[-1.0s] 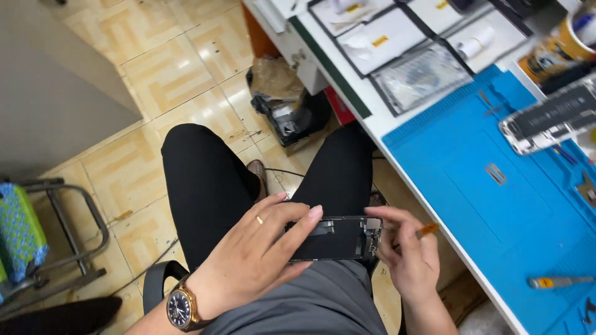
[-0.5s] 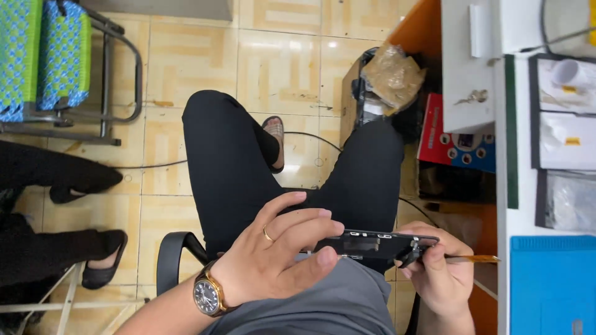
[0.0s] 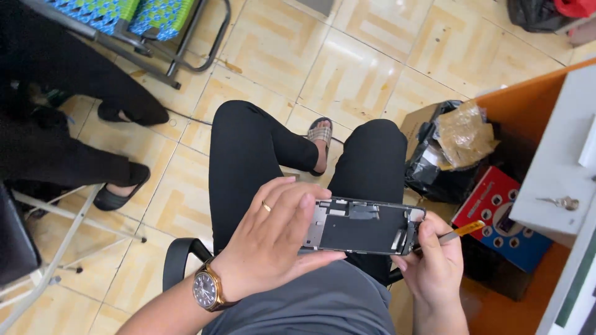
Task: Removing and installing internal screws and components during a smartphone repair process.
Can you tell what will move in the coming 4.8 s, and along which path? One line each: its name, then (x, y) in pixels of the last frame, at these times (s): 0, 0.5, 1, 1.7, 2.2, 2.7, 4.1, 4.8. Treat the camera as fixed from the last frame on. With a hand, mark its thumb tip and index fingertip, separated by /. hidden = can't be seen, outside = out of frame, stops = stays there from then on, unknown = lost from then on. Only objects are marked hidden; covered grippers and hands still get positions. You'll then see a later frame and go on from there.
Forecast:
smartphone display assembly: (361, 227) (303, 213) (237, 276) (85, 259) (72, 314) outside outside outside
orange and silver precision screwdriver: (451, 236) (390, 194) (306, 190) (187, 215) (155, 238) (9, 322) outside outside
left hand: (350, 252)/(314, 200) (277, 244)/(257, 191) outside/(189, 275) (60, 325)/(55, 268) outside/(4, 331) outside outside outside
right hand: (425, 224)/(405, 230) (362, 189)/(357, 208) (279, 200)/(290, 222) (163, 227)/(148, 225) (145, 266)/(141, 265) outside outside outside

